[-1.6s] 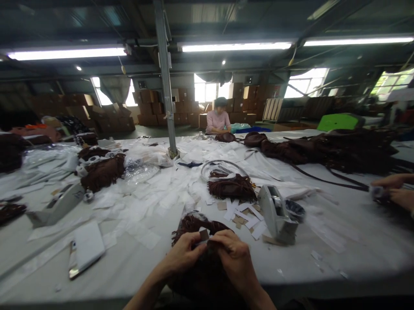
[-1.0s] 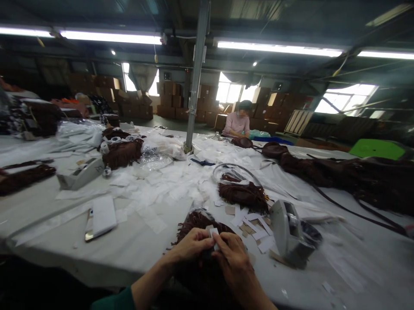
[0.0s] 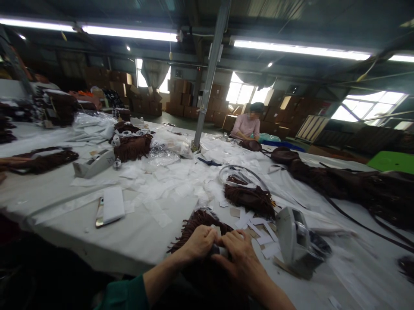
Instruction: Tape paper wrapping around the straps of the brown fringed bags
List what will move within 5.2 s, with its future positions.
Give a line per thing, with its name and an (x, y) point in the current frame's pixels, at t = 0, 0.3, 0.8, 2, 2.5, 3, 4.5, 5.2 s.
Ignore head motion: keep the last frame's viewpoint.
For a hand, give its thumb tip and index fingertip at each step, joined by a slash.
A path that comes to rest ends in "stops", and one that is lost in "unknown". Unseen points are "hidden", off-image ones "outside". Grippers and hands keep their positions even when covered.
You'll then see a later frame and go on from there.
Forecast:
coiled paper-wrapped long strap: (216, 250) (218, 250) (222, 250) (227, 255) (229, 255) (227, 255) (229, 257) (227, 254)
white and brown paper band: (216, 232) (220, 233) (216, 232) (220, 246) (221, 246) (220, 246) (221, 252) (220, 248)
left hand: (219, 230)/(214, 243) (226, 255)/(226, 250) (226, 257)/(229, 251) (223, 247)/(220, 245) (225, 250)/(221, 248) (221, 249)/(220, 247) (222, 256)/(218, 252) (222, 252)/(219, 249)
right hand: (215, 253)/(216, 246) (224, 252)/(214, 240) (232, 243)/(224, 244) (318, 249)/(316, 243) (315, 247)/(313, 254) (315, 266)/(313, 271) unknown

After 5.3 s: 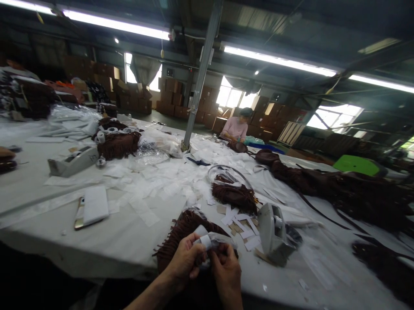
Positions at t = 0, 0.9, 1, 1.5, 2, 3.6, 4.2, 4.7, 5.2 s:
brown fringed bag: (193, 260) (193, 260) (193, 260) (203, 263) (205, 261) (202, 265) (200, 286) (203, 273) (204, 265)
coiled paper-wrapped long strap: (212, 246) (215, 246) (218, 246) (239, 255) hidden (219, 212) stops
paper-wrapped short strap: hidden hidden hidden hidden hidden hidden (223, 237) (224, 228) (221, 219)
white and brown paper band: (206, 241) (207, 241) (211, 244) (248, 246) hidden hidden hidden hidden hidden
left hand: (208, 243)/(205, 242) (210, 243)/(208, 243) (214, 248)/(213, 246) (185, 230)/(185, 217) (177, 239)/(180, 228) unknown
right hand: (210, 248)/(216, 252) (213, 247)/(214, 249) (215, 245)/(216, 246) (239, 245)/(243, 244) unknown

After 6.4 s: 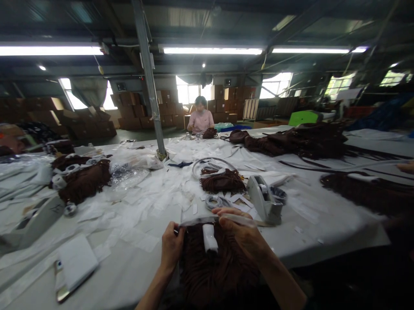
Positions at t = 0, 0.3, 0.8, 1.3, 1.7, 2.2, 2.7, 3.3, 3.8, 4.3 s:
paper-wrapped short strap: (213, 220) (213, 223) (211, 222) (211, 219) (204, 203) (188, 186) (192, 192) (201, 206) (194, 213) (198, 215)
left hand: (183, 225)/(181, 231) (181, 226)/(179, 231) (183, 227)/(183, 229) (183, 228)/(183, 233) (181, 227)/(180, 234) (174, 198)/(175, 192) (190, 195)/(189, 205) (199, 208)/(199, 218) (193, 205)/(193, 221) (198, 209)/(193, 225)
right hand: (221, 217)/(220, 214) (224, 222)/(230, 224) (227, 217)/(230, 212) (217, 223)/(219, 216) (205, 198)/(207, 201) (187, 176)/(190, 182) (199, 195)/(193, 185) (198, 203)/(198, 198) (202, 217)/(194, 210) (206, 217)/(201, 221)

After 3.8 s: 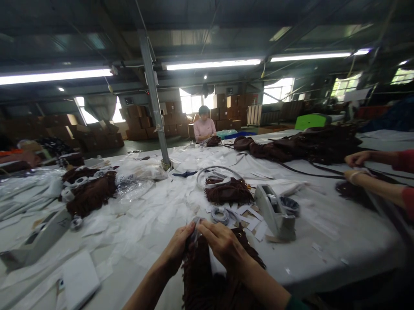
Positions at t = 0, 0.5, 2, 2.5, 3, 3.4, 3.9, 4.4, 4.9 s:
paper-wrapped short strap: (196, 229) (201, 232) (202, 231) (195, 229) (193, 229) (199, 227) (204, 229) (195, 229) (187, 229)
left hand: (195, 220)/(196, 238) (200, 225)/(195, 243) (198, 233)/(200, 232) (193, 224)/(191, 235) (191, 223)/(191, 235) (199, 222)/(198, 228) (206, 230)/(207, 236) (205, 236)/(206, 235) (190, 222)/(191, 226)
right hand: (205, 234)/(196, 226) (209, 234)/(204, 238) unknown

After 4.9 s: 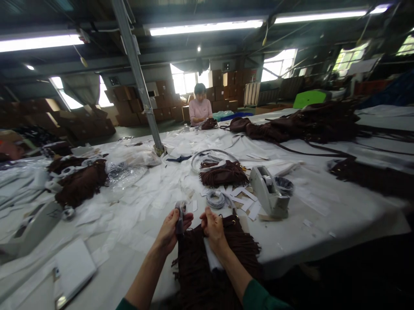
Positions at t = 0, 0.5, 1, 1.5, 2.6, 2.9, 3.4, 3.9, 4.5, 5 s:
paper-wrapped short strap: (180, 215) (191, 215) (193, 217) (194, 217) (192, 219) (193, 218) (189, 220) (194, 221) (202, 218) (201, 216)
white and brown paper band: hidden hidden hidden hidden (239, 200) (243, 198) (199, 217) (199, 217) (202, 213) (203, 211)
left hand: (183, 208)/(185, 212) (191, 211)/(192, 219) (193, 216)/(196, 224) (193, 217)/(195, 226) (192, 217)/(197, 224) (192, 217)/(197, 225) (185, 213)/(193, 224) (193, 218)/(196, 226) (203, 218)/(201, 227) (206, 217)/(198, 213)
right hand: (206, 207)/(200, 218) (189, 226)/(190, 232) (241, 208)/(242, 202) (254, 211)/(247, 208) (244, 205)/(239, 208) (252, 196)/(250, 204) (204, 218)/(202, 222) (196, 211)/(195, 223) (205, 215)/(204, 218) (207, 215)/(205, 216)

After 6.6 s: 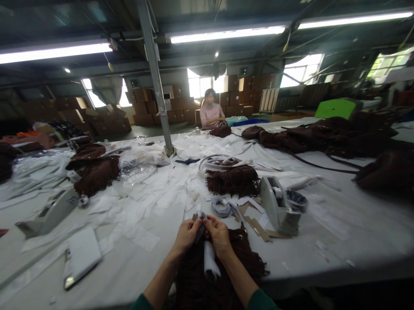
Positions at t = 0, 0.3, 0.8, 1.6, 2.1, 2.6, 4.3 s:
paper-wrapped short strap: (200, 222) (196, 220) (195, 221) (197, 228) (193, 232) stops
white and brown paper band: (197, 216) (192, 216) (194, 217) (196, 226) (198, 230) (191, 232) (195, 230)
left hand: (203, 218)/(200, 231) (198, 215)/(196, 228) (200, 219)/(193, 232) (200, 233)/(195, 240) (197, 236)/(198, 241) (196, 235)/(188, 244) (194, 232)/(194, 241)
right hand: (204, 219)/(206, 217) (200, 225)/(203, 217) (202, 224)/(200, 225) (199, 231)/(203, 230) (200, 230)/(198, 216) (198, 231)/(189, 234) (295, 206)/(295, 215)

